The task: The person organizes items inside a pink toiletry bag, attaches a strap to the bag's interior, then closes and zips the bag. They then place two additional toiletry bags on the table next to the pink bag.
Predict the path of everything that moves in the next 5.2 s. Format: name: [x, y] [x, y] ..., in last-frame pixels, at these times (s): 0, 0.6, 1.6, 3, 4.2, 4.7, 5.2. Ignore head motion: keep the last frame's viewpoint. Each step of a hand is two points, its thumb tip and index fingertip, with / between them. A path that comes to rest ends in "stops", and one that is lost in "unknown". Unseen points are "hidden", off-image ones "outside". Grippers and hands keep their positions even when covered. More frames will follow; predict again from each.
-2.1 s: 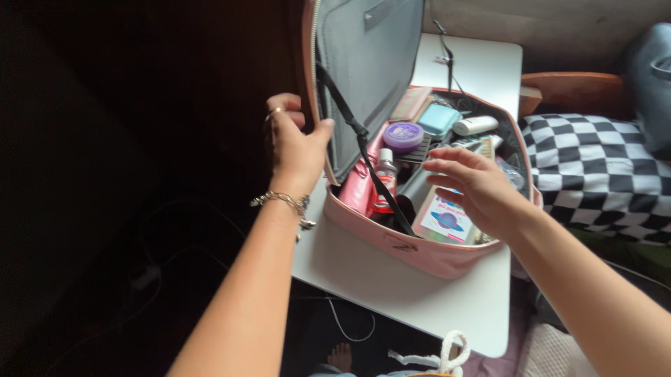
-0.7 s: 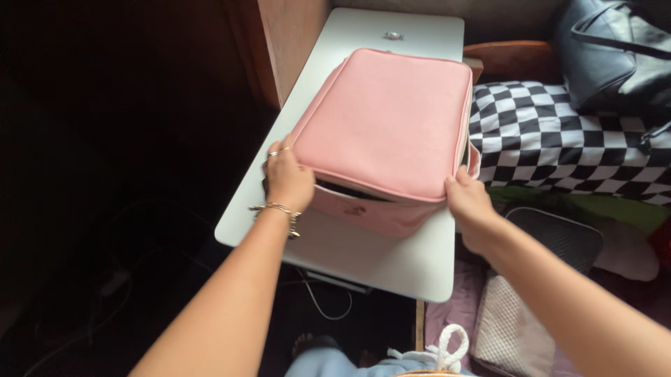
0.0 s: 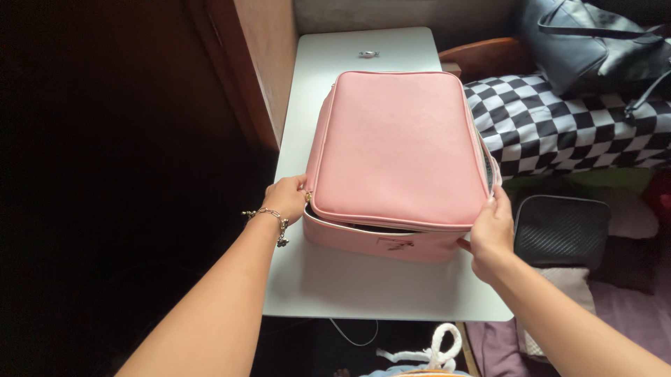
pink toiletry bag: [398, 159] [397, 154] [385, 156] [378, 157] [378, 153] [367, 153] [369, 156]
left hand: [307, 191]/[308, 174] [305, 202]/[301, 206] [359, 219]/[351, 229] [390, 203]/[323, 219] [386, 207]/[318, 211] [393, 203]/[327, 221] [384, 208]/[322, 211]
right hand: [492, 199]/[492, 185] [487, 192]/[467, 191] [458, 195]/[450, 188] [425, 237]/[432, 241] [454, 222]/[470, 230] [466, 188]/[450, 158] [471, 186]/[452, 178]

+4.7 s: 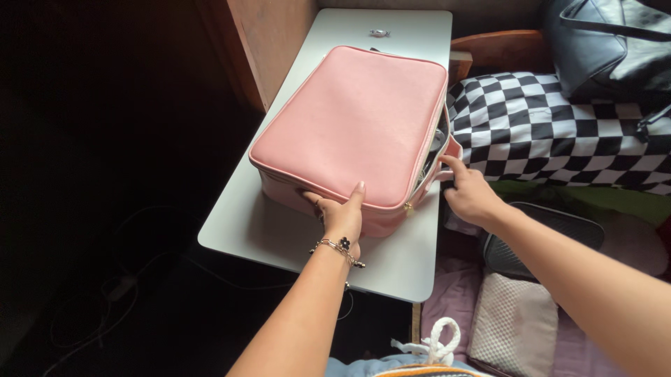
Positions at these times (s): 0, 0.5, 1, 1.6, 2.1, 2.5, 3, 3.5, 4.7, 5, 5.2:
pink toiletry bag: [353, 136] [354, 139] [354, 144] [344, 134] [351, 138] [350, 138] [368, 144] [372, 152] [362, 147] stops
left hand: [363, 189]/[301, 195] [354, 192]/[299, 185] [284, 163]/[246, 142] [292, 181]/[258, 188] [285, 183]/[255, 186] [266, 172]/[245, 165] [268, 154]/[260, 140] [343, 177]/[342, 130] [398, 219]/[417, 166] [398, 220]/[416, 168] [406, 222]/[414, 169]
right hand: [451, 191]/[442, 158] [457, 190]/[440, 178] [383, 246]/[372, 227] [438, 143]/[446, 123] [446, 146]/[462, 122] [444, 165]/[476, 149] [454, 208]/[454, 199] [487, 219]/[495, 215] [496, 155]/[492, 153] [467, 170]/[481, 158] [458, 169]/[481, 153]

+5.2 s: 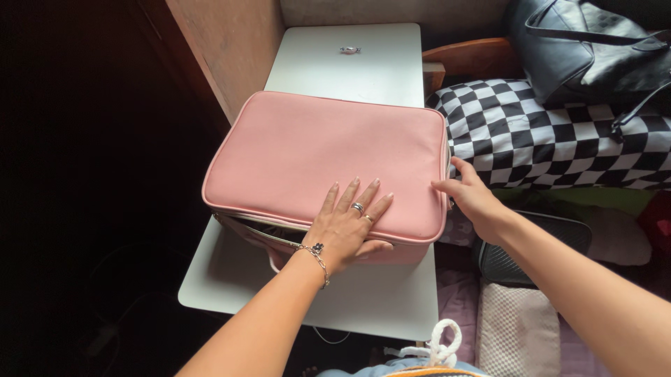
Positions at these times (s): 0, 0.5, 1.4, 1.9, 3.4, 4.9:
pink toiletry bag: [330, 172] [331, 173] [322, 199] [320, 204] [315, 192] [340, 177]
left hand: [390, 248]/[390, 192] [396, 232]/[385, 183] [406, 143]/[387, 120] unknown
right hand: [434, 183]/[453, 160] [443, 170]/[450, 156] [433, 124]/[420, 119] [424, 134]/[409, 131] [452, 172]/[449, 171] [479, 224]/[468, 219]

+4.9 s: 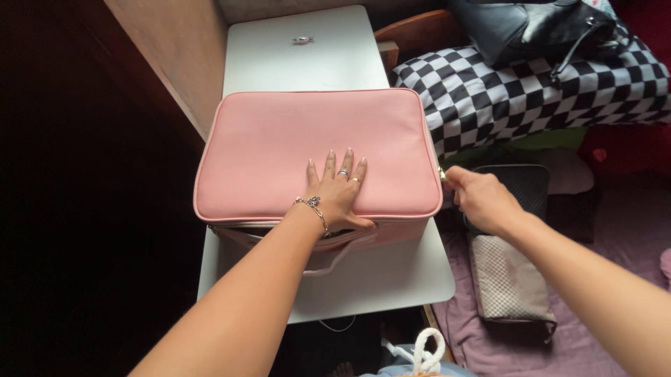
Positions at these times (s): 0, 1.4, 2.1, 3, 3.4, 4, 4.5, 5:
pink toiletry bag: [319, 165] [323, 171] [324, 162] [327, 155] [336, 158] [347, 160] [332, 158] [335, 155]
left hand: [370, 234]/[362, 158] [372, 232]/[369, 164] [382, 216]/[384, 167] [347, 200]/[318, 154] [330, 223]/[309, 177] [350, 221]/[324, 176] [367, 224]/[393, 194] [359, 219]/[392, 193]
right hand: [460, 186]/[448, 184] [449, 230]/[442, 236] [462, 169]/[461, 178] [450, 190]/[448, 191] [450, 199]/[448, 201] [452, 216]/[441, 217] [439, 209]/[442, 218] [453, 207]/[452, 215]

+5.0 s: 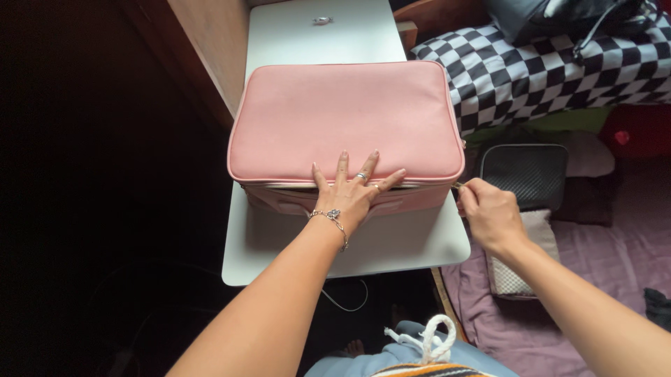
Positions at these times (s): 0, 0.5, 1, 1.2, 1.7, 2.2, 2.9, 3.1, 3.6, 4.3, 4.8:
pink toiletry bag: [346, 133] [342, 133] [338, 130] [337, 131] [339, 132] [345, 132] [328, 128] [328, 132] stops
left hand: [368, 196]/[401, 171] [363, 199]/[398, 170] [357, 203]/[397, 163] [376, 197]/[396, 163] [374, 198]/[399, 164] [387, 209]/[403, 181] [422, 190]/[398, 161] [416, 193]/[399, 163] [413, 191]/[402, 162] [416, 181]/[399, 161] [410, 189]/[410, 171]
right hand: [462, 186]/[461, 194] [472, 139]/[472, 150] [459, 174]/[457, 174] [451, 180]/[452, 184] [442, 189]/[444, 189] [464, 189]/[458, 196] [443, 178]/[439, 177] [447, 175]/[440, 173] [455, 153]/[452, 157] [451, 183]/[449, 179] [443, 180]/[450, 182]

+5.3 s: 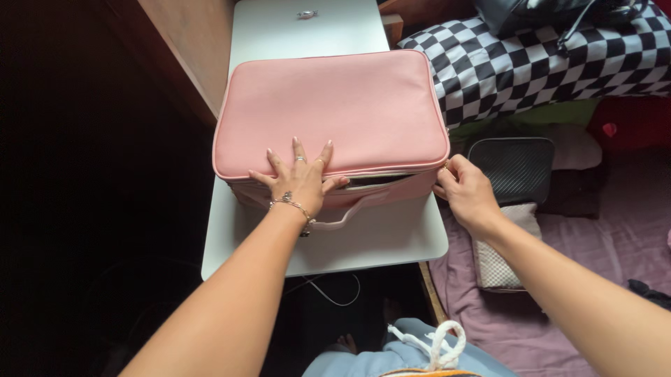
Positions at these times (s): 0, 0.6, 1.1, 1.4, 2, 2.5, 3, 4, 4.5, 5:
pink toiletry bag: [330, 127] [340, 126] [334, 122] [332, 119] [331, 117] [337, 116] [329, 118] [326, 114] [325, 110] [319, 75]
left hand: [350, 183]/[330, 146] [324, 158]/[298, 127] [284, 190]/[238, 141] [282, 188]/[233, 145] [278, 181]/[218, 164] [281, 186]/[282, 189] [323, 181]/[322, 186] [246, 161]/[223, 181] [251, 150]/[218, 149] [253, 111]/[222, 113]
right hand: [439, 167]/[440, 180] [437, 182]/[431, 193] [447, 159]/[448, 161] [437, 161]/[440, 166] [386, 175]/[394, 179] [394, 173]/[395, 171] [367, 178]/[368, 183] [416, 129]/[452, 123] [421, 127]/[422, 130] [408, 84]/[408, 88]

